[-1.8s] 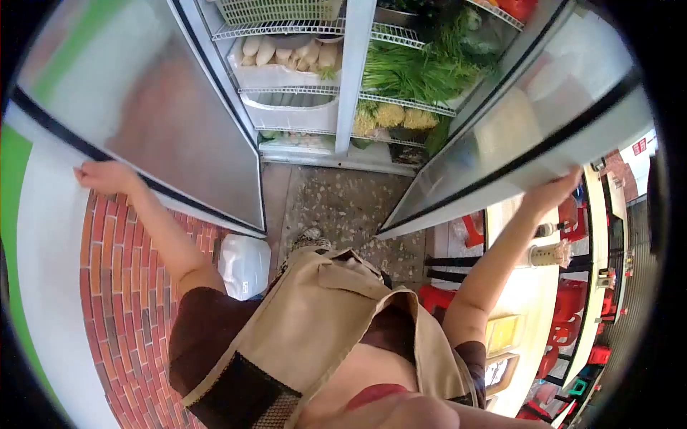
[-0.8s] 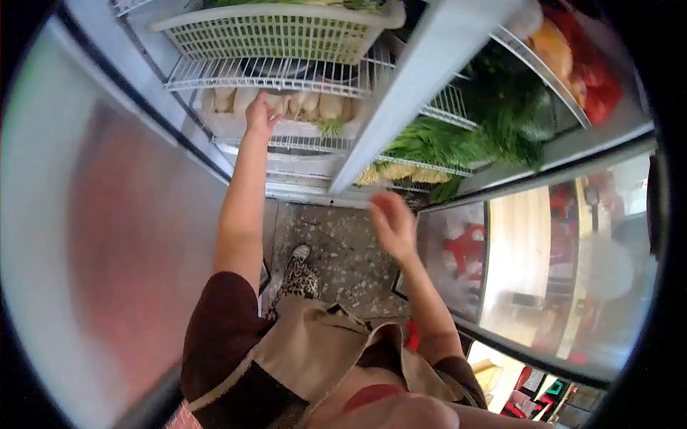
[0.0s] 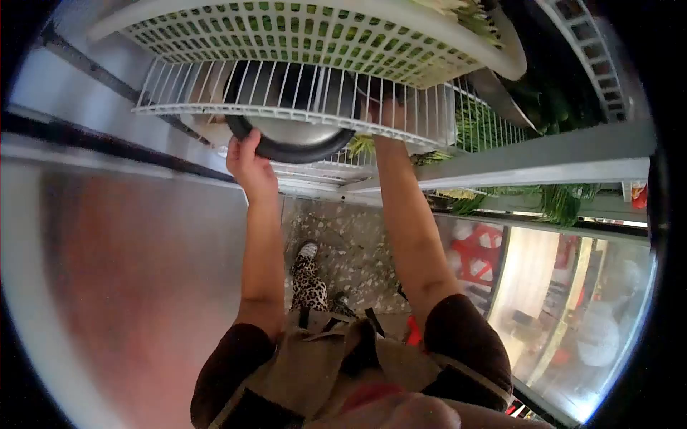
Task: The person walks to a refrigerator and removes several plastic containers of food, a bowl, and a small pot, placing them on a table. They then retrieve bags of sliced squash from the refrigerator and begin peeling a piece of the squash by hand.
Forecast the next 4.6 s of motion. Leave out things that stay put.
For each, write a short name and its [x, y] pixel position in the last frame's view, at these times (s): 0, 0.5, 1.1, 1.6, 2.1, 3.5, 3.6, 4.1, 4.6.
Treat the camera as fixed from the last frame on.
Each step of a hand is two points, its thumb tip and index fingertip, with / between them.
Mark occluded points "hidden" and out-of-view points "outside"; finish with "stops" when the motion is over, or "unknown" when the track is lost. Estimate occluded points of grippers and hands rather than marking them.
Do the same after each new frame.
left-hinged glass refrigerator door: [134, 279] [134, 279] [134, 279] [134, 279] [49, 211] [192, 36] outside outside outside
small metal pot with lid: [292, 109] [259, 347] hidden hidden hidden hidden hidden hidden hidden
white bowl of food with spoon: [378, 94] [357, 230] hidden hidden hidden hidden hidden hidden hidden
large clear bag of squash chunks: [635, 150] [635, 150] [635, 150] [635, 150] [635, 150] [635, 150] [635, 150] [637, 152] [631, 129]
left hand: [252, 134]/[246, 128] [209, 373]/[199, 354] unknown
right hand: [393, 86]/[391, 78] [385, 244]/[379, 233] unknown

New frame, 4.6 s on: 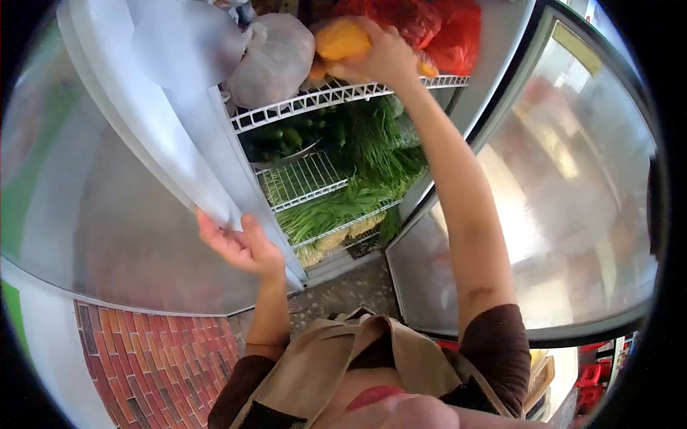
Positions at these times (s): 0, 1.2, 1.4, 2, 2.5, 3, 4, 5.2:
left-hinged glass refrigerator door: [113, 204] [149, 194] [153, 194] [149, 207] [193, 280] stops
small bag of squash slices: [426, 68] [426, 68] [401, 66] [454, 45] [322, 196] [326, 233] [308, 121] [382, 256]
knotted bag with a squash wedge: [317, 71] [317, 71] [317, 71] [317, 71] [317, 71] [317, 71] hidden [346, 186]
large clear bag of squash chunks: [345, 42] [340, 39] [340, 39] [340, 39] [340, 39] [362, 38] [381, 49] [406, 80]
left hand: [245, 217]/[202, 208] [256, 212]/[249, 209] [259, 212]/[255, 214] [303, 224]/[284, 223] [326, 212]/[292, 200] [317, 211]/[315, 212] [277, 43]/[281, 23] [323, 184]/[336, 167]
right hand: [343, 63]/[360, 17] [398, 23]/[406, 16] [389, 58]/[396, 46] [484, 29]/[455, 17] [375, 93]/[384, 57] [373, 35]/[401, 15] [412, 74]/[401, 66] [420, 219]/[421, 191]

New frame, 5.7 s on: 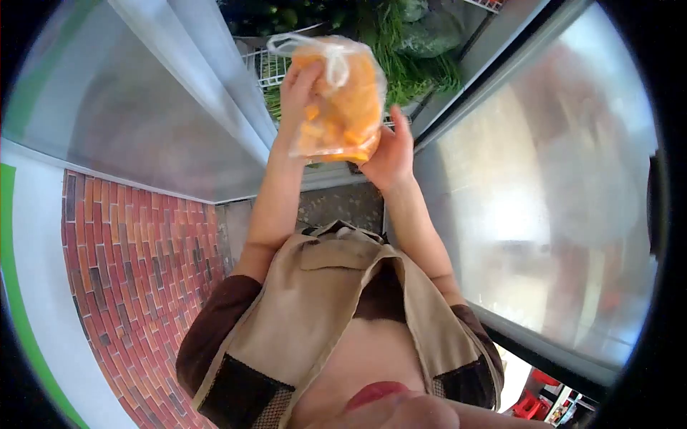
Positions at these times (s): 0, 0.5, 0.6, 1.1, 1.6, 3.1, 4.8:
small bag of squash slices: [331, 139] [350, 153] [347, 153] hidden hidden hidden hidden
knotted bag with a squash wedge: [346, 86] [361, 94] [360, 96] [309, 136] [299, 165] [286, 167] [290, 117]
left hand: [318, 66]/[327, 56] [352, 85]/[343, 63] [352, 91]/[341, 69] [268, 85]/[284, 93] [267, 119]/[283, 127] [261, 119]/[271, 126] [268, 54]/[278, 35]
right hand: [395, 109]/[354, 103] [375, 125]/[362, 117] [368, 126]/[361, 114] [343, 77]/[344, 67] outside outside outside

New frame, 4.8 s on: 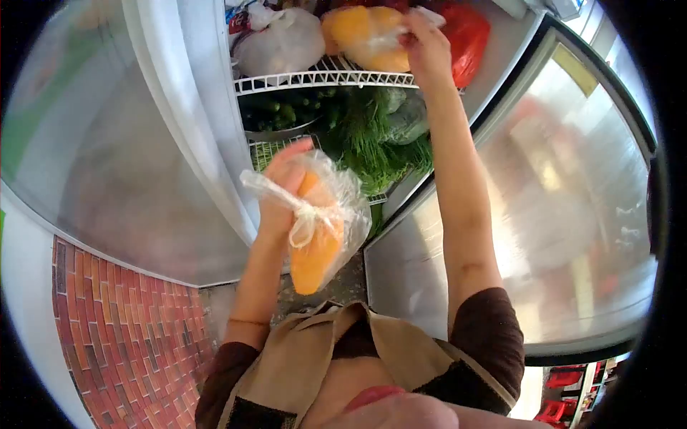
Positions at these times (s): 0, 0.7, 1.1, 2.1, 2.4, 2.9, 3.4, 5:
small bag of squash slices: hidden [336, 143] [328, 144] [323, 146] [352, 149] hidden hidden hidden
knotted bag with a squash wedge: [319, 223] [373, 133] [376, 130] [382, 139] [401, 135] [352, 162] [338, 171] [352, 229]
large clear bag of squash chunks: [370, 38] [377, 40] [380, 39] [385, 41] [385, 43] [397, 47] [387, 43] [386, 69]
cut chunk of orange squash: hidden hidden hidden hidden hidden hidden [373, 57] [455, 205]
left hand: [303, 168]/[306, 147] [386, 88]/[385, 39] [380, 81]/[379, 53] [387, 88]/[386, 50] [405, 87]/[408, 61] [338, 66]/[345, 52] [325, 65]/[335, 51] [339, 144]/[369, 152]
right hand: [403, 19]/[394, 15] [422, 61]/[427, 57] [412, 70]/[412, 54] [452, 76]/[437, 72] [475, 97]/[465, 90] [412, 99]/[404, 88] [404, 17]/outside [472, 201]/[430, 186]

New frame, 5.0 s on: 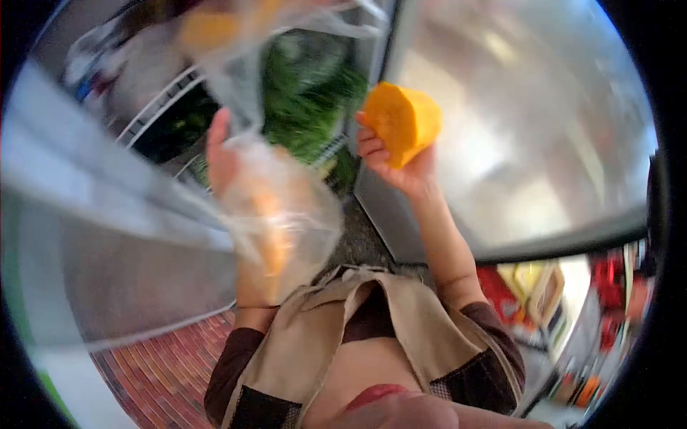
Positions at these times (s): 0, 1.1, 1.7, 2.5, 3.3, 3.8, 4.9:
small bag of squash slices: hidden [530, 251] [536, 253] [529, 271] [512, 244] [512, 244] hidden
knotted bag with a squash wedge: [277, 220] [532, 235] [536, 223] [503, 291] [465, 290] [432, 239] hidden
large clear bag of squash chunks: [236, 27] hidden hidden hidden [242, 9] stops
cut chunk of orange squash: [401, 121] [526, 244] [524, 240] [524, 240] [524, 240] [524, 240] hidden
left hand: [218, 140]/[248, 130] [529, 216]/[529, 218] [544, 213]/[545, 216] [512, 268]/[516, 274] [447, 257]/[447, 263] [406, 228]/[401, 218] [263, 109]/[224, 61]
right hand: [418, 110]/[360, 115] [519, 252]/[524, 243] [547, 255]/[536, 242] [535, 271]/[531, 264] [486, 309]/[469, 297] [449, 281]/[456, 247] [265, 25]/outside

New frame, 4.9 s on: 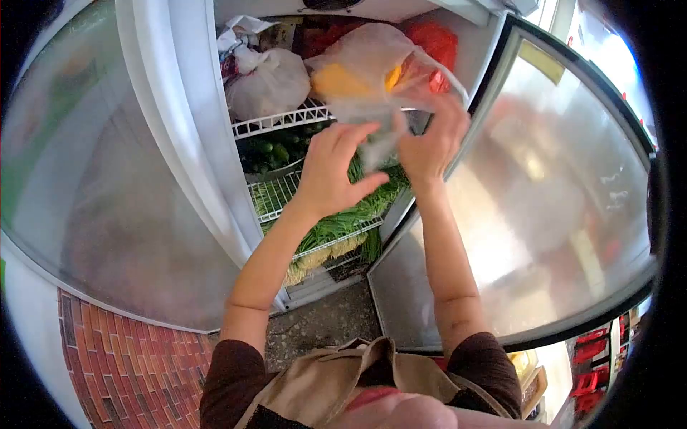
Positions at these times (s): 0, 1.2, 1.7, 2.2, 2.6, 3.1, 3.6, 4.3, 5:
right-hinged glass refrigerator door: [531, 204] [531, 204] [531, 204] [531, 204] [531, 204] [531, 204] [531, 204] [531, 204] [385, 235]
large clear bag of squash chunks: [370, 73] [358, 72] [360, 70] [356, 69] [355, 71] [334, 75] [336, 75] [335, 94] hidden
left hand: [380, 170]/[374, 124] [385, 160]/[387, 148] [309, 90]/[315, 83] [356, 109]/[347, 102] [349, 94]/[357, 75] [341, 71]/[329, 68] [353, 90]/[333, 76] [379, 97]/[358, 59] [423, 366]/[405, 370]
right hand: [400, 111]/[428, 89] [373, 136]/[366, 109] [420, 105]/[421, 97] [394, 105]/[391, 107] [369, 85]/[373, 50] [364, 69]/[355, 65] [362, 55]/[372, 37] [600, 369]/[600, 366] [496, 365]/[478, 373]

